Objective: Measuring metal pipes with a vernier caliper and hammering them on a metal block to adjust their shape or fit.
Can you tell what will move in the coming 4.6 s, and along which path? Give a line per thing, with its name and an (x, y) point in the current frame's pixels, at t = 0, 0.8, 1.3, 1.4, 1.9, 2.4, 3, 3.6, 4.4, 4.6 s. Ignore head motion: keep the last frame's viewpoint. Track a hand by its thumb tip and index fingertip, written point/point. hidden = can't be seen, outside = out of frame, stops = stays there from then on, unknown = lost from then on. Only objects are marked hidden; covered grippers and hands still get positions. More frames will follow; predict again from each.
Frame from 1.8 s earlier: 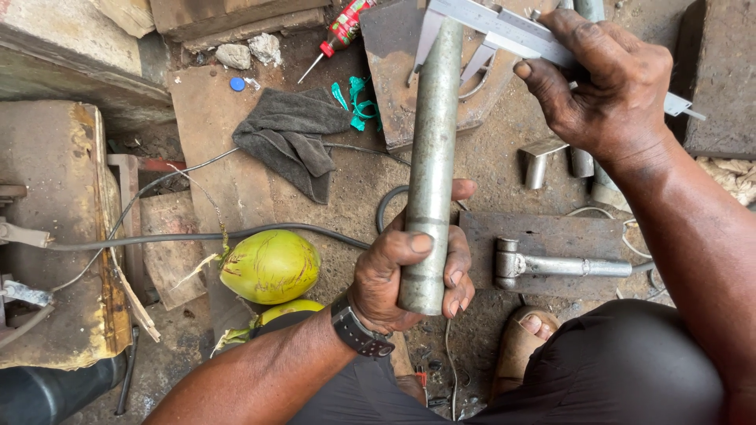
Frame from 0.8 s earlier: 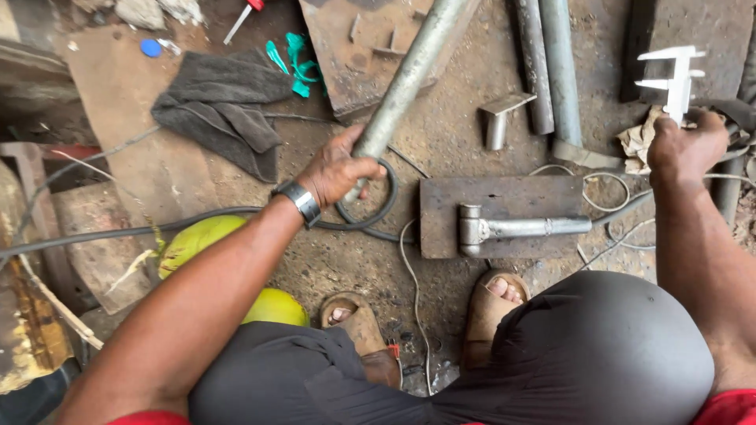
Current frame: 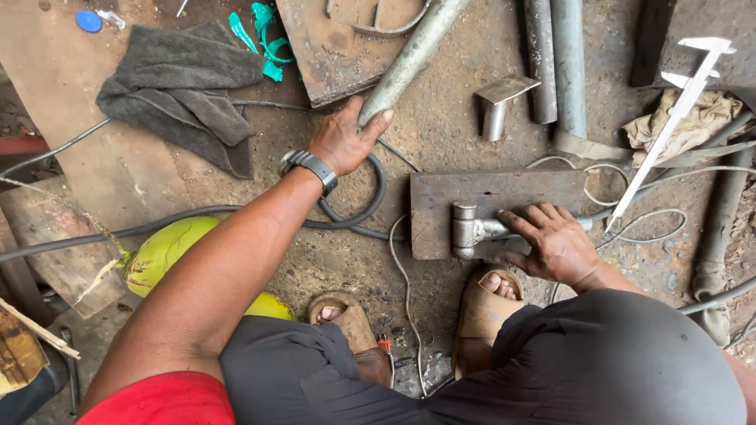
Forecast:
galvanized metal pipe with welded seam: (402, 71) (398, 76) (402, 87) (404, 78) (405, 80) (409, 73) (398, 69) (409, 76) (417, 65) (403, 86)
steel ball-peen hammer: (506, 228) (463, 51) (491, 58) (476, 43) (527, 79) (498, 83) (471, 39) (489, 64) (495, 94) (505, 202)
left hand: (389, 116)/(371, 113) (397, 108)/(369, 105) (404, 108)/(379, 112) (403, 110)/(378, 116) (388, 113)/(372, 117) (391, 107)/(384, 122) (389, 104)/(381, 125) (392, 102)/(380, 121) (388, 104)/(378, 118) (399, 134)/(384, 120)
right hand: (507, 247)/(506, 215) (469, 70)/(476, 43) (476, 58)/(492, 43) (467, 56)/(486, 43) (516, 60)/(517, 66) (487, 86)/(502, 84) (466, 59)/(485, 52) (455, 71)/(478, 57) (466, 89)/(492, 88) (496, 204)/(504, 179)

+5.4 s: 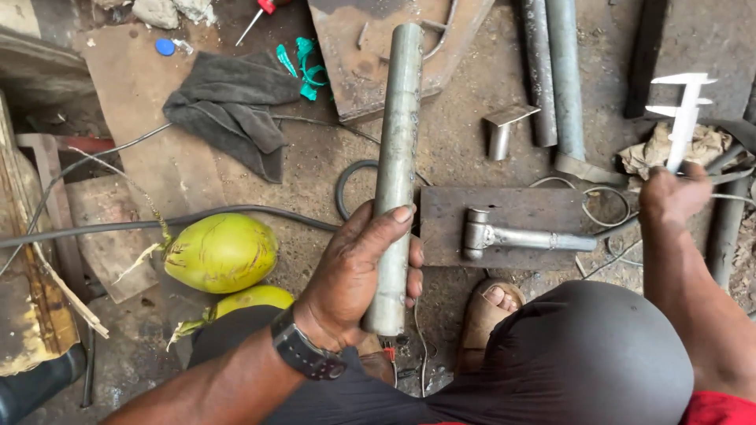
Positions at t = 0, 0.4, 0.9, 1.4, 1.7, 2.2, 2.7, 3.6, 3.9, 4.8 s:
galvanized metal pipe with welded seam: (397, 171) (372, 160) (348, 149) (357, 151) (361, 158) (360, 161) (359, 164) (354, 170) (355, 173) (367, 193)
silver vernier caliper: (677, 151) (562, 33) (480, 57) (477, 65) (490, 64) (490, 67) (482, 71) (481, 75) (482, 76) (490, 61)
left hand: (405, 213)/(408, 216) (371, 200)/(406, 193) (349, 204)/(389, 192) (355, 211)/(394, 199) (357, 214)/(398, 201) (359, 214)/(398, 202) (357, 214)/(396, 202) (355, 219)/(394, 208) (355, 222)/(394, 210) (368, 232)/(407, 221)
right hand: (686, 166)/(693, 162) (558, 55)/(574, 40) (471, 67)/(487, 41) (461, 76)/(475, 51) (465, 72)/(481, 52) (462, 77)/(475, 57) (455, 79)/(470, 63) (456, 82)/(469, 65) (455, 82)/(469, 67) (473, 68)/(488, 54)

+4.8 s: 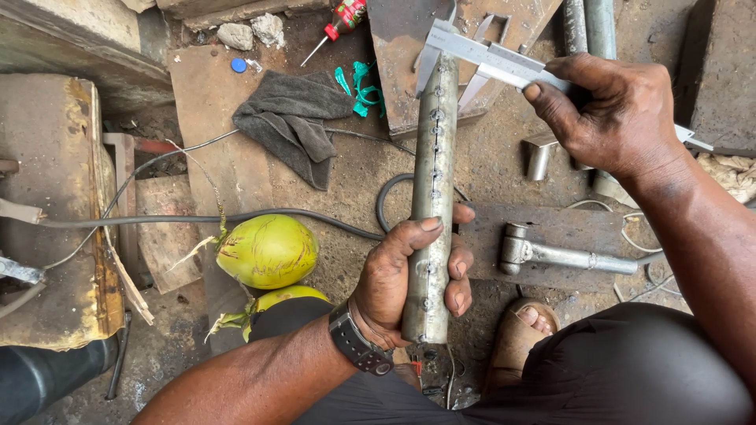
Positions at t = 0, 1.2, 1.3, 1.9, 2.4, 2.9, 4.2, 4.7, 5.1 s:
galvanized metal pipe with welded seam: (433, 189) (435, 190) (436, 189) (472, 159) (474, 126) (473, 104) (475, 117) stops
silver vernier caliper: (549, 80) (554, 78) (554, 78) (724, 97) (751, 144) (722, 145) stops
steel ball-peen hammer: (556, 256) (556, 256) (556, 256) (556, 256) (556, 256) (552, 247) (522, 90) (523, 88) (539, 84)
left hand: (434, 224)/(468, 217) (421, 225)/(482, 223) (421, 224)/(482, 222) (466, 221)/(446, 219) (450, 173)/(432, 155) (461, 132)/(441, 138) (472, 133)/(445, 137) (468, 138)/(441, 142) (463, 148)/(433, 147)
right hand: (531, 88)/(546, 76) (533, 83)/(550, 81) (533, 84)/(550, 82) (704, 92)/(726, 92) (723, 149)/outside (563, 278)/(561, 245) (512, 101)/(529, 93) (508, 98)/(522, 94) (519, 92)/(530, 87)

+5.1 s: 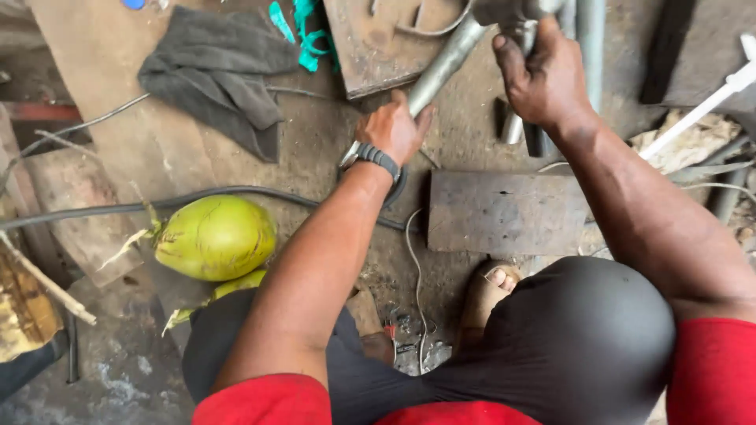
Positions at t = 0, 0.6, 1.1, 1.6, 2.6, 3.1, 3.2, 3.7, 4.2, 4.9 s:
galvanized metal pipe with welded seam: (442, 68) (441, 68) (442, 62) (454, 50) (461, 51) (437, 146) (429, 123) (406, 97) (398, 116) (391, 117)
silver vernier caliper: (703, 109) (703, 109) (703, 109) (703, 109) (703, 109) (714, 117) (734, 134) (674, 108) (542, 49) (537, 76)
steel ball-peen hammer: (528, 41) (499, 70) (512, 60) (493, 69) (524, 246) stops
left hand: (432, 108)/(397, 104) (437, 97)/(405, 97) (424, 104)/(412, 95) (418, 100)/(415, 91) (449, 103)/(430, 102) (448, 235)/(439, 218) (448, 238)/(433, 206) (427, 184)/(411, 151) (419, 190)/(407, 173) (416, 198)/(405, 173)
right hand: (498, 42)/(510, 36) (478, 63)/(496, 54) (482, 57)/(498, 53) (463, 75)/(485, 85) (570, 178)/(586, 187) (672, 136)/(688, 135) (709, 126)/(719, 134) outside/(690, 5) (512, 46)/(538, 25) (489, 67)/(530, 48)

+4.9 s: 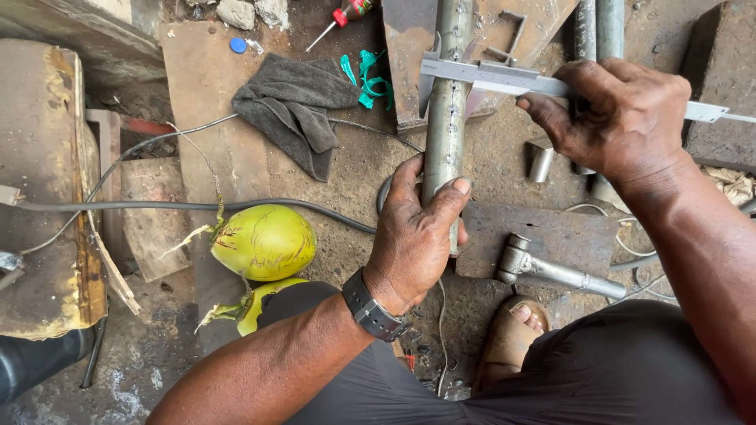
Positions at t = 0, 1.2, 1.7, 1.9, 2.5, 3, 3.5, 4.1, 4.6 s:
galvanized metal pipe with welded seam: (446, 118) (456, 124) (455, 123) (456, 123) (460, 120) (470, 126) (469, 133) stops
silver vernier caliper: (567, 89) (589, 77) (583, 74) (583, 72) (590, 63) (613, 43) (613, 48) stops
left hand: (462, 184)/(451, 169) (469, 193)/(459, 184) (468, 193)/(457, 176) (469, 192)/(458, 176) (471, 196)/(458, 176) (477, 204)/(464, 186) (476, 203)/(463, 193) (478, 207)/(465, 193) (479, 208)/(465, 196)
right hand: (526, 93)/(561, 80) (546, 79)/(594, 83) (539, 83)/(609, 99) (541, 82)/(619, 100) (547, 70)/(616, 90) (574, 45)/(628, 71) (563, 53)/(626, 72) (567, 52)/(632, 77) (570, 54)/(629, 75)

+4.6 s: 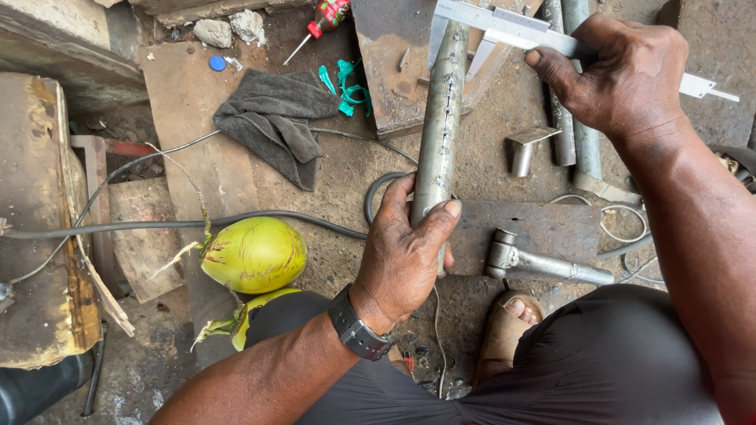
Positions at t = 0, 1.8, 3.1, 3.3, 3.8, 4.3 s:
galvanized metal pipe with welded seam: (439, 136) (443, 120) (438, 121) stops
silver vernier caliper: (569, 45) (622, 1) (562, 47) (558, 47) stops
left hand: (453, 206)/(440, 195) (447, 193)/(445, 197) (434, 194)/(441, 202) (432, 191)/(441, 198) stops
right hand: (534, 50)/(592, 67) (598, 3)/(610, 24) (530, 51)/(576, 59) (532, 51)/(574, 60) (527, 50)/(600, 77) (524, 52)/(600, 76)

